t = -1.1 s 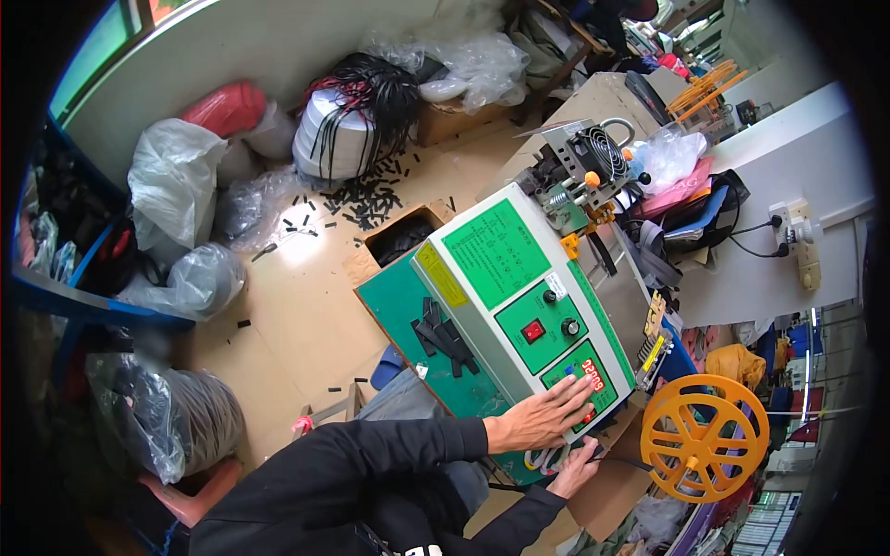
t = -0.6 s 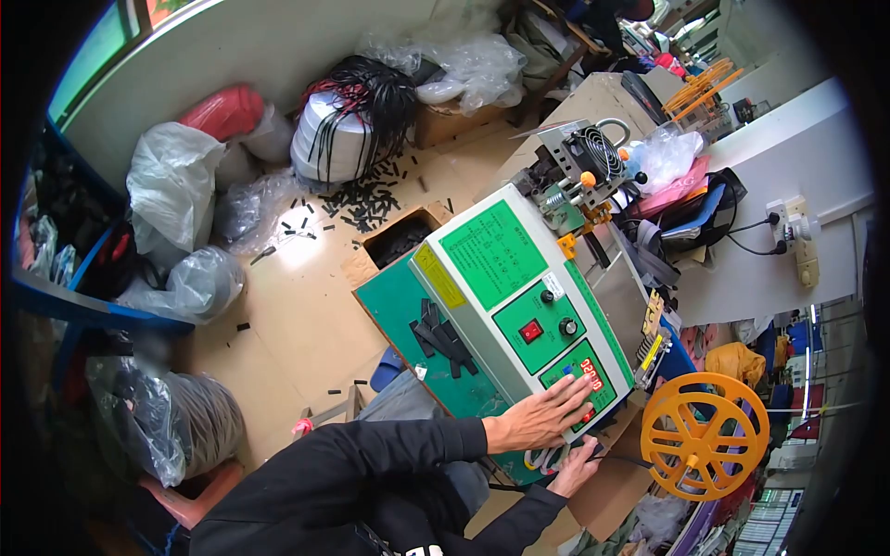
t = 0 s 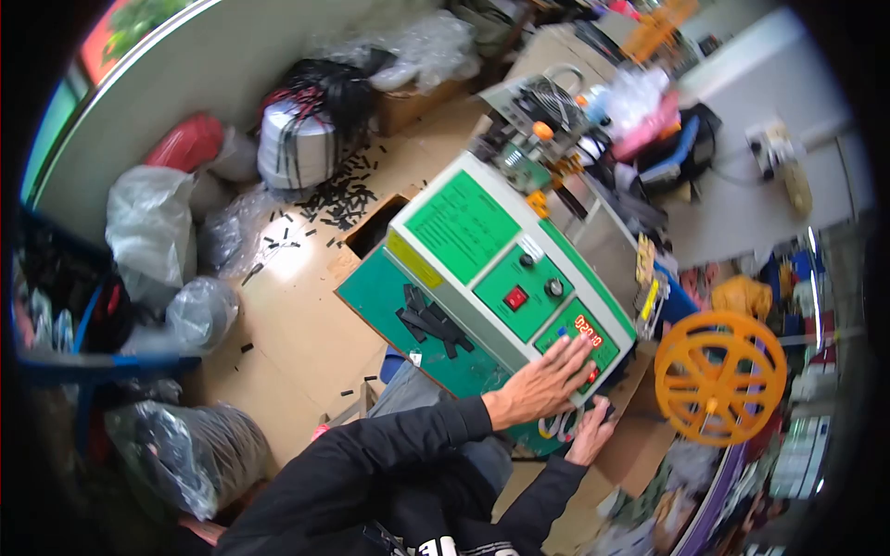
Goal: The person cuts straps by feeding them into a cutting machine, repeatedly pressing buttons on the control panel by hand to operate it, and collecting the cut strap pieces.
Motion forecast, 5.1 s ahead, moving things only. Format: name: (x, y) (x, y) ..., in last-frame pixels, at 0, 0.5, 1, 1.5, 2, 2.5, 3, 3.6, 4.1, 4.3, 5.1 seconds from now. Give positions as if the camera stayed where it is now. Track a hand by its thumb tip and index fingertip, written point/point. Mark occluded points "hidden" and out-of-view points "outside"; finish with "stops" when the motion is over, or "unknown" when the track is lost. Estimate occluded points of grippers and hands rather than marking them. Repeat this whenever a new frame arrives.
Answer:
black strap: (609, 411) (590, 437) (548, 448) (550, 448) (549, 445) (556, 467) (533, 466) (523, 472) (489, 460) (488, 449) (490, 444)
left hand: (570, 406)/(593, 362) (570, 429)/(591, 402) (571, 441)/(577, 433) (572, 430)/(570, 449) (570, 430)/(576, 448) (575, 465)/(576, 465) (548, 467)/(548, 470) (532, 478)/(544, 479) (496, 459)/(494, 453) (499, 458)/(490, 453) (498, 451)/(494, 454)
right hand: (606, 404)/(592, 402) (580, 430)/(577, 428) (529, 443)/(531, 436) (547, 456)/(532, 457) (562, 458)/(553, 449) (576, 471)/(566, 459) (532, 486)/(527, 480) (517, 478)/(516, 471) (471, 457)/(471, 456) (466, 457)/(463, 459) (467, 456)/(463, 461)

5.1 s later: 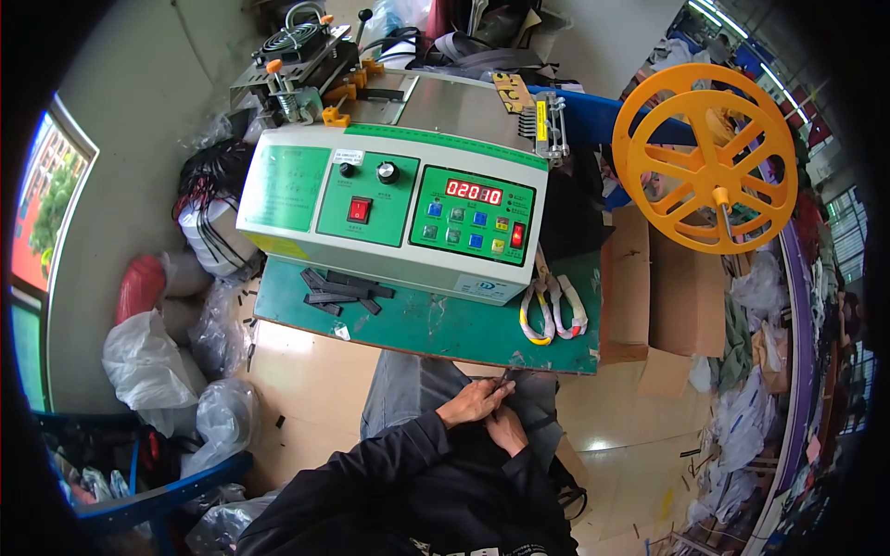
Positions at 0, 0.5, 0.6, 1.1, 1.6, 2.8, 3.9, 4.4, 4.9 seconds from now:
black strap: (499, 385) (499, 383) (499, 383) (498, 383) (499, 383) (497, 404) hidden hidden (499, 401)
left hand: (505, 389)/(507, 394) (506, 388)/(507, 395) (506, 388)/(507, 395) (505, 388)/(509, 394) (505, 389)/(508, 394) (521, 388)/(528, 394) unknown

